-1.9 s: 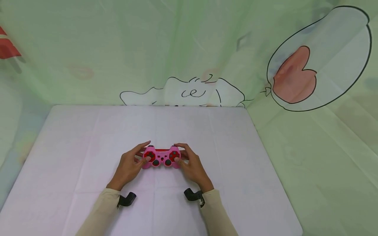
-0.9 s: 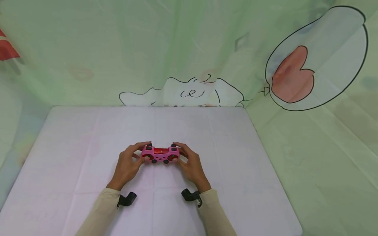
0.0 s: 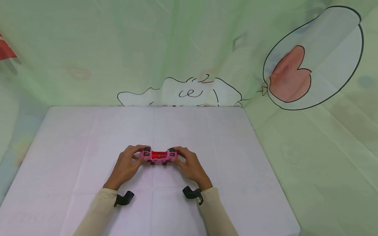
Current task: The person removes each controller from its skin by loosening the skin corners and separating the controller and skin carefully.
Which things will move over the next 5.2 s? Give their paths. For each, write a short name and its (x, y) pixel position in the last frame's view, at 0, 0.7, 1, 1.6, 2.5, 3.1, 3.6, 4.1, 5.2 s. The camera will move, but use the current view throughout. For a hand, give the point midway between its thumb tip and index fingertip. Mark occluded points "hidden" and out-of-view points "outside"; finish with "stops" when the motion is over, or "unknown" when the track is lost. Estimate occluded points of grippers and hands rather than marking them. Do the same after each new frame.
pink silicone controller skin: (159, 159) (158, 156) (157, 155) (157, 155) (154, 155) (153, 155) (153, 155) (153, 155) (155, 157)
left hand: (158, 153) (156, 156) (155, 158) (160, 159) stops
right hand: (180, 155) (178, 158) (177, 158) (177, 160) (171, 160) (175, 162) (174, 163) (175, 165) (180, 163)

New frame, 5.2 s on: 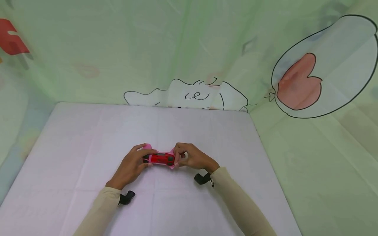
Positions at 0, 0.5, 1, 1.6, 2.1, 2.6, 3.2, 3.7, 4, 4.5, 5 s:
left hand: (164, 159) (163, 158) (165, 156) (164, 156) (160, 153) (160, 155) (157, 150) (158, 157) (157, 157) (156, 158) (155, 163)
right hand: (184, 165) (177, 160) stops

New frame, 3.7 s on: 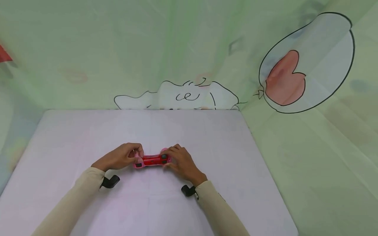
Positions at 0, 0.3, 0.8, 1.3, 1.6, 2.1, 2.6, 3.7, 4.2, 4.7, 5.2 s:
left hand: (150, 159) (149, 159) (148, 160) (147, 165) (147, 165) (145, 166) (146, 167) (146, 172) (148, 166) (149, 166) (148, 158)
right hand: (171, 161) (170, 161) (171, 161) (171, 161) (170, 161) (170, 161) (171, 161) (171, 161) (170, 162) (172, 159) (175, 154)

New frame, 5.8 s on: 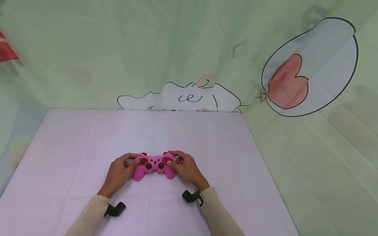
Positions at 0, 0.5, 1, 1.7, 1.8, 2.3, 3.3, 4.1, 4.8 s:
left hand: (150, 158) (149, 158) (148, 160) (148, 161) (150, 160) (160, 157) (162, 163) (160, 164) (159, 166)
right hand: (177, 157) (177, 158) (179, 161) (177, 160) (173, 159) (167, 159) (167, 155) (164, 165) (164, 166)

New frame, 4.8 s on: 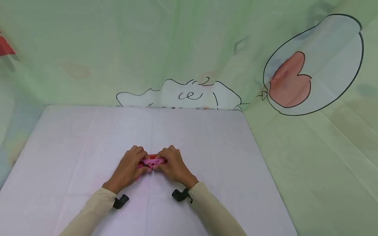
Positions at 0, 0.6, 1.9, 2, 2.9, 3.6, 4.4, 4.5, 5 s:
left hand: (158, 165) (158, 165) (155, 166) (154, 165) (146, 167) (146, 172) stops
right hand: (163, 165) (165, 168) (170, 164) (172, 161) (178, 163) (177, 168) stops

